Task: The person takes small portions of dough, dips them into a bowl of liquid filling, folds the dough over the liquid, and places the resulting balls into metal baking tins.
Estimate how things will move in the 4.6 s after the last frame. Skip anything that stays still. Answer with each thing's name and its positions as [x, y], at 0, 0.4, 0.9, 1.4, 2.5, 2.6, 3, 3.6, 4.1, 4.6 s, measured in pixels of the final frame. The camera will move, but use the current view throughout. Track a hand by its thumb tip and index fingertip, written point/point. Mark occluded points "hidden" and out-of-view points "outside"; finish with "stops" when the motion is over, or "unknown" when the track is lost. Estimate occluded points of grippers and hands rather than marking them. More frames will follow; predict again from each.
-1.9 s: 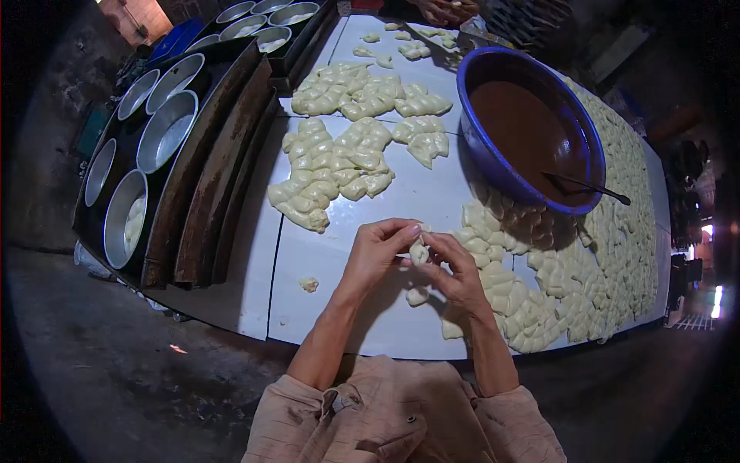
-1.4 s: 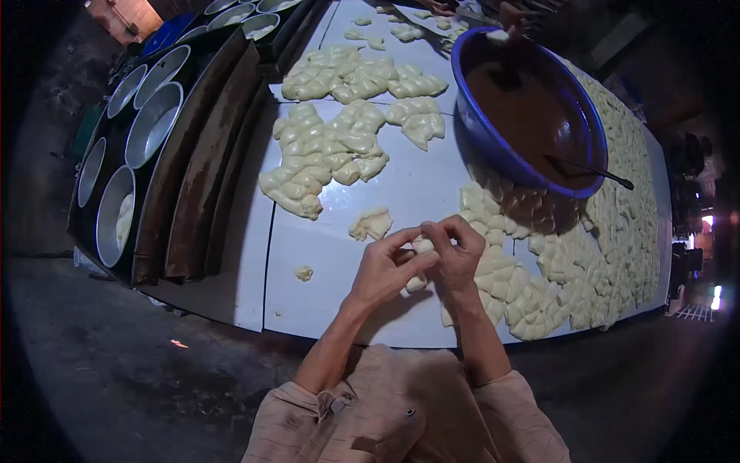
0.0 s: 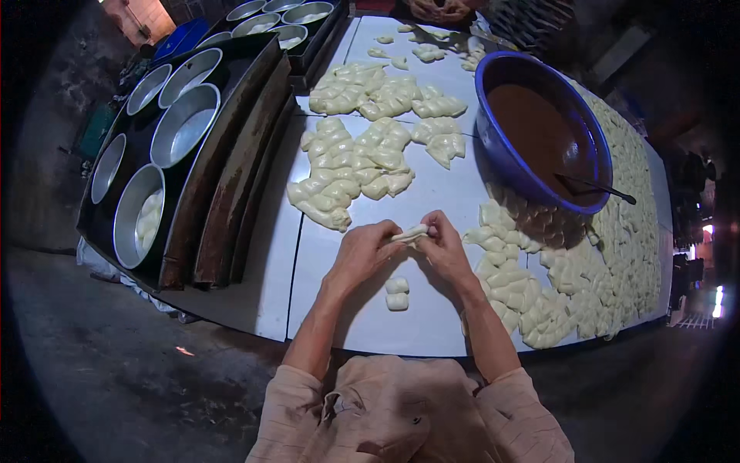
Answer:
small dough portion: [412, 234] [398, 243] [389, 245] [425, 251] [502, 228] [543, 189] [528, 174] [530, 156] [473, 214] [428, 220]
left hand: [402, 247]/[395, 235] [411, 261]/[392, 203] [389, 244]/[389, 240] [371, 251]/[369, 241] [514, 264]/[463, 195] [504, 259]/[449, 185] [468, 238]/[453, 204] [466, 244]/[462, 225] [455, 213]/[467, 214] [429, 223]/[424, 214]
right hand: [418, 239]/[418, 227] [400, 244]/[404, 234] [395, 246]/[393, 241] [423, 252]/[415, 245] [516, 212]/[509, 205] [555, 177]/[549, 174] [525, 170]/[524, 167] [521, 146]/[516, 151] [486, 196]/[476, 194] [434, 228]/[435, 211]

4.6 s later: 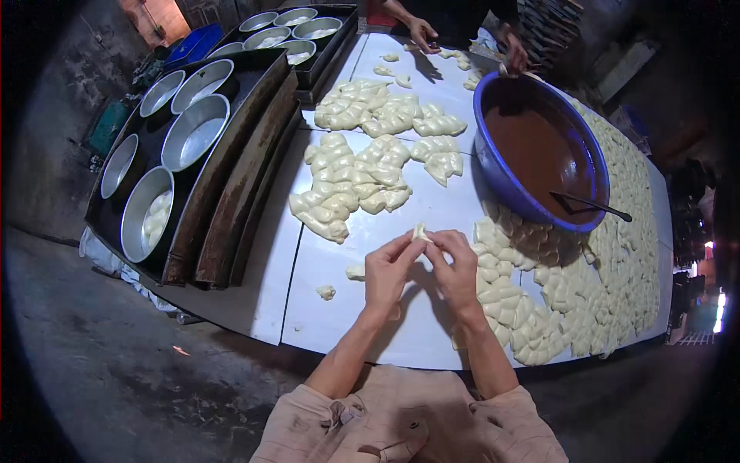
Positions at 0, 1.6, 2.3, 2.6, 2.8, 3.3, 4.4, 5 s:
small dough portion: [420, 235] [405, 308] [394, 312] stops
small dough portion: [356, 272] [356, 272] [369, 271] [365, 280] [373, 274] [352, 286] [365, 271] [425, 277]
left hand: [421, 238]/[417, 229] [382, 296]/[379, 283] [364, 270]/[363, 262] [354, 279]/[359, 277] [343, 290]/[337, 269] [342, 295]/[336, 285] [368, 282]/[360, 261] [428, 290]/[405, 221]
right hand: [427, 243]/[428, 227] [411, 298]/[416, 299] [382, 278]/[391, 260] [371, 280]/[365, 270] [376, 273]/[373, 261] [342, 292]/[346, 279] [372, 265]/[364, 260] [419, 268]/[415, 259]

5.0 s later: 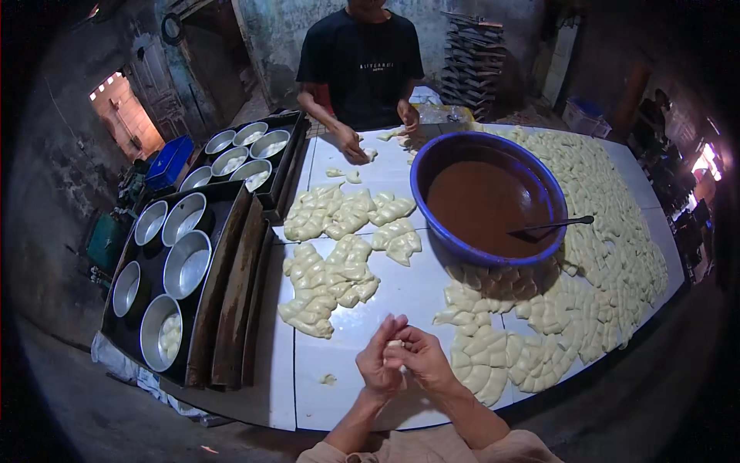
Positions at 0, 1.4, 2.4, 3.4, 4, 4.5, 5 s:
small dough portion: [397, 351] [441, 275] [389, 311] [361, 366] [373, 382] stops
left hand: [400, 361]/[372, 309] [423, 284]/[440, 278] [382, 299]/[385, 292] [354, 355]/[362, 353] [372, 382]/[366, 375] [369, 375]/[350, 359] [354, 301]/[348, 288]
right hand: [392, 344]/[389, 337] [448, 248]/[445, 250] [398, 321]/[390, 301] [374, 364]/[366, 348] [378, 379]/[371, 371] [502, 315]/[502, 313] [363, 295]/[378, 283]

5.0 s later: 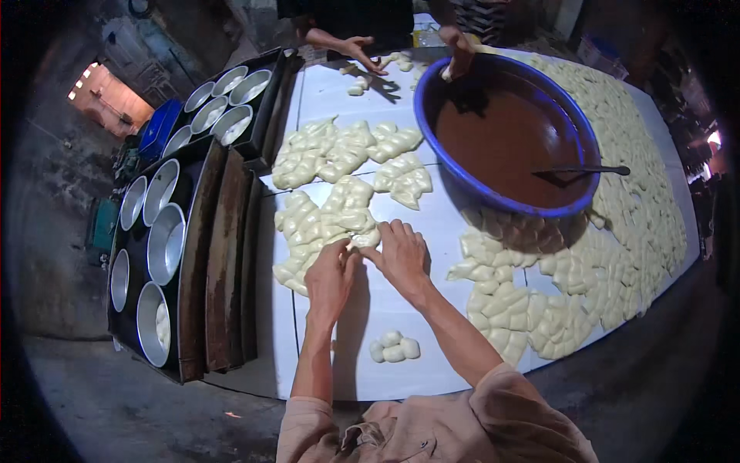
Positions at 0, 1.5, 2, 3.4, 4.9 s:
small dough portion: [365, 240] [403, 238] [424, 243] [444, 237] [431, 266]
left hand: [355, 255]/[348, 240] [381, 242]/[388, 232] [424, 259]/[410, 222] [428, 237]/[432, 230] [441, 267]/[410, 218]
right hand: [365, 246]/[383, 231] [394, 239]/[395, 237] [430, 244]/[421, 230] [446, 239]/[446, 223] [430, 266]/[432, 252]

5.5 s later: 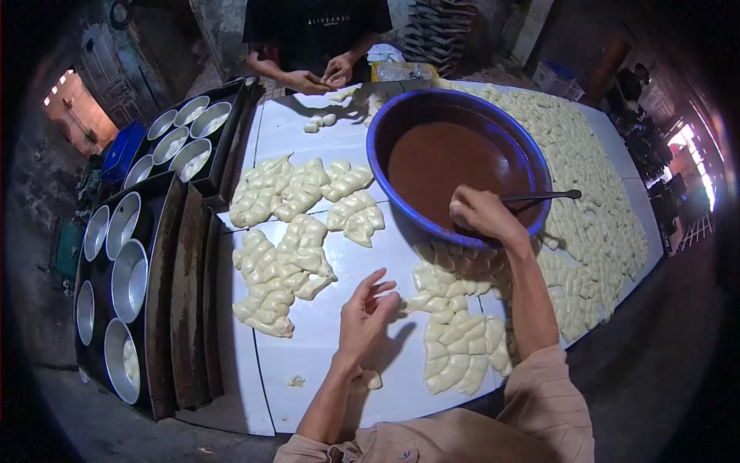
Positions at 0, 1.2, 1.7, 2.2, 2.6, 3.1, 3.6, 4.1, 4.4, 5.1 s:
small dough portion: [458, 212] [367, 292] [367, 312] [362, 349] [363, 407] [354, 396] stops
small dough portion: hidden hidden hidden hidden hidden hidden [317, 282] [346, 281] [356, 279] [382, 275]
left hand: [397, 296]/[382, 269] [368, 293]/[368, 283] [367, 309]/[368, 297] [372, 344]/[369, 334] [350, 398]/[340, 386] [355, 398]/[327, 373] [304, 331]/[292, 311] [332, 290]/[329, 280] [341, 283]/[343, 262] [358, 307]/[334, 260]
right hand: [458, 201]/[458, 202] [377, 301]/[378, 288] [376, 323]/[368, 300] [371, 332]/[373, 325] [374, 406]/[376, 392] [364, 337]/[373, 335] [320, 288]/[323, 274] [345, 282]/[358, 274] [352, 276]/[354, 277] [397, 269]/[384, 260]

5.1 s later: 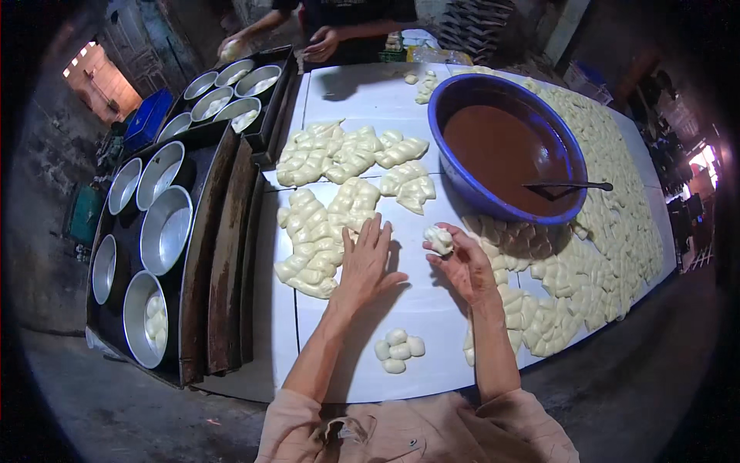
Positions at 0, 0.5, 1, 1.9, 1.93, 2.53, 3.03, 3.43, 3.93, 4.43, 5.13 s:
small dough portion: [438, 240] [444, 257] [465, 254] [504, 186] [505, 188] [463, 264] [420, 275] [428, 294] [424, 313] [417, 335] [414, 359]
left hand: [407, 272]/[389, 223] [403, 296]/[368, 263] [479, 260]/[462, 219] [473, 273]/[465, 253] [477, 272]/[469, 253] [443, 256]/[459, 257] [418, 278]/[412, 265] [422, 287]/[423, 279] [430, 317]/[424, 297] [415, 325]/[414, 323] [400, 366]/[374, 336]
right hand: [455, 234]/[441, 226] [437, 256]/[439, 250] [480, 243]/[473, 233] [503, 186]/[502, 185] [503, 187]/[503, 185] [480, 238]/[468, 239] [426, 289]/[427, 274] [431, 312]/[431, 291] [430, 302]/[429, 304] [431, 330]/[427, 319] [421, 352]/[434, 338]

